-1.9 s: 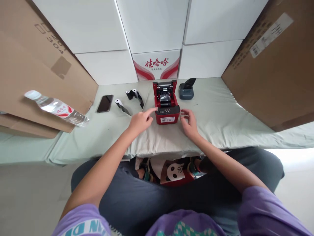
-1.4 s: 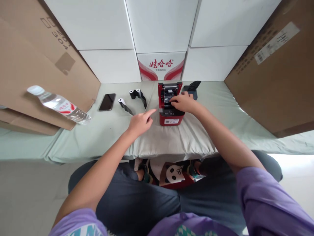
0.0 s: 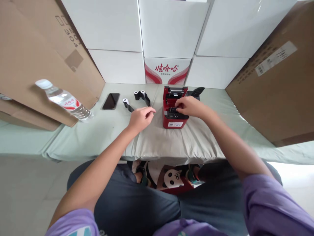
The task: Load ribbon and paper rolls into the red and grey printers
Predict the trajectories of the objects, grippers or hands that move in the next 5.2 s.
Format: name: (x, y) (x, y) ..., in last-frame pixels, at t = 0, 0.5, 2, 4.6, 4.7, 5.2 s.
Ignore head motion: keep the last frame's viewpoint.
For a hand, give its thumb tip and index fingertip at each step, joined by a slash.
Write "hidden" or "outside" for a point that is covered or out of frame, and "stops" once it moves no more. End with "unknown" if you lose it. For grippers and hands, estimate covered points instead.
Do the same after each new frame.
thin black ribbon roll: (173, 110) (174, 109) (172, 100) (137, 100) stops
left hand: (150, 113)/(155, 114) (168, 109)/(171, 109) (170, 104)/(170, 100) (124, 106)/(125, 100) stops
right hand: (178, 111)/(175, 109) (192, 120)/(190, 119) (191, 121)/(189, 119) (190, 124)/(190, 123) stops

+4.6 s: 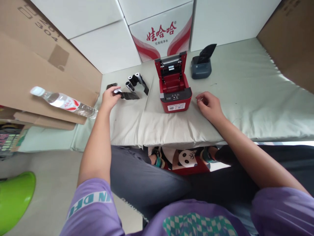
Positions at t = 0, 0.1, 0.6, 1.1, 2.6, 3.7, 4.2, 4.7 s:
red printer with black lid: (174, 88) (174, 88) (174, 88) (174, 88) (174, 89) (175, 92) (175, 91) (171, 80)
white roll with black ribbon tail: (119, 92) (119, 92) (119, 93) (143, 72) (174, 89) hidden hidden hidden
left hand: (121, 96)/(121, 89) (121, 96)/(121, 89) (122, 96)/(119, 91) (149, 77)/(143, 75) (171, 104)/(173, 103) (165, 98)/(166, 90) (165, 99)/(167, 91) (171, 95)/(163, 78)
right hand: (197, 102)/(196, 101) (198, 102)/(196, 101) (197, 102)/(196, 101) (195, 102)/(194, 100) (192, 60)/(186, 62) (181, 78)/(177, 69) (183, 78)/(180, 72) (173, 96)/(177, 73)

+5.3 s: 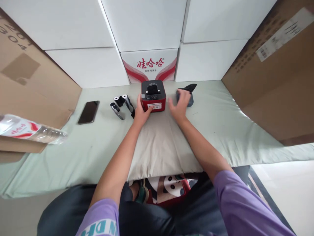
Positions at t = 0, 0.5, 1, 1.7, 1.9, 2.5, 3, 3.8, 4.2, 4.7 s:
small grey printer: (185, 98) (183, 98) (166, 123) (167, 125) (168, 126) (167, 125) stops
left hand: (154, 105)/(141, 92) (154, 105)/(142, 92) (156, 122)/(158, 113) (153, 132)/(160, 120) (151, 129)/(154, 117) (152, 128)/(156, 119) (156, 129)/(160, 117) (163, 116)/(166, 113) (165, 116)/(168, 114) (163, 121)/(168, 116)
right hand: (169, 98)/(176, 89) (176, 105)/(193, 92) (158, 133)/(176, 111) (177, 121)/(176, 113) (178, 120)/(174, 120) (176, 114)/(169, 112) (173, 116)/(170, 112) (177, 114)/(174, 106) (183, 111)/(184, 106) (183, 109)/(184, 106)

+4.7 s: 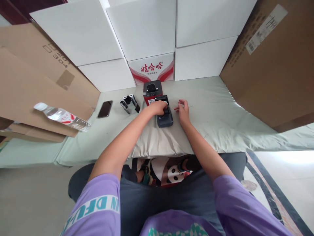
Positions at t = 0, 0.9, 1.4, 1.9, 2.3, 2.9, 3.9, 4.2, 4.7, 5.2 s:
black ribbon roll with white core: (127, 100) (127, 100) (127, 100) (128, 98) (114, 93) (162, 110) (165, 110) hidden hidden hidden
dark ribbon roll with white core: (164, 109) (115, 110) (118, 109) stops
left hand: (161, 114)/(166, 110) (117, 110)/(117, 104) (117, 107)/(119, 105) (127, 101)/(125, 96) (118, 95)/(112, 91) (161, 109)/(160, 109) (163, 109)/(161, 112) (161, 109)/(154, 101) (161, 111)/(161, 106) (162, 112)/(161, 106)
right hand: (178, 103)/(179, 101) (178, 104)/(179, 101) (178, 103)/(180, 102) (178, 103)/(179, 102) (177, 105)/(178, 102) (177, 104)/(178, 102) (169, 103)/(168, 97) (172, 102)/(168, 98) (167, 107)/(167, 103) (165, 109)/(165, 104)

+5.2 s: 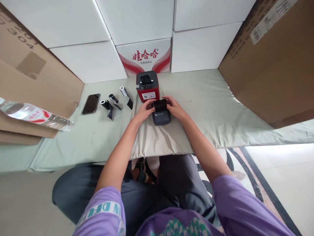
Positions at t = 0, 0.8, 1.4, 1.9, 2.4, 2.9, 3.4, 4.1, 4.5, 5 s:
red printer with black lid: (148, 86) (148, 86) (148, 86) (148, 86) (148, 86) (148, 87) (154, 102) stops
small grey printer: (161, 113) (161, 112) (159, 111) (173, 84) (172, 86) stops
left hand: (158, 108)/(156, 101) (152, 108)/(153, 102) (151, 110)/(153, 102) (153, 112)/(155, 103) (146, 104)/(142, 96) (150, 95)/(137, 84) (152, 118)/(141, 105) (142, 113)/(140, 106) (141, 111)/(144, 108) (151, 101)/(155, 101)
right hand: (162, 105)/(160, 98) (166, 103)/(164, 101) (153, 122)/(167, 104) (165, 91)/(180, 81) (158, 91)/(167, 77) (152, 99)/(157, 84) (158, 120)/(165, 106) (167, 110)/(170, 105) (169, 109)/(169, 105) (174, 104)/(171, 105)

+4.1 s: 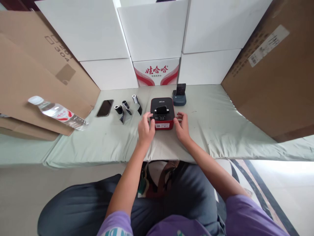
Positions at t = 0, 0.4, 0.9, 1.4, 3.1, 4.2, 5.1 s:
white roll with black ribbon tail: hidden (162, 111) (161, 110) (159, 105) (132, 102) stops
dark ribbon roll with white core: (119, 109) (119, 109) (119, 109) (119, 109) (120, 108) (157, 102) (162, 109)
left hand: (153, 119)/(151, 112) (151, 116)/(154, 114) (160, 108)/(163, 109) (158, 107)/(159, 104) (119, 109)/(120, 107) (164, 104)/(157, 103) (163, 110)/(165, 110)
right hand: (175, 118)/(178, 113) (176, 117)/(176, 114) (181, 112)/(178, 114) (180, 111)/(177, 114) (178, 112)/(176, 114) stops

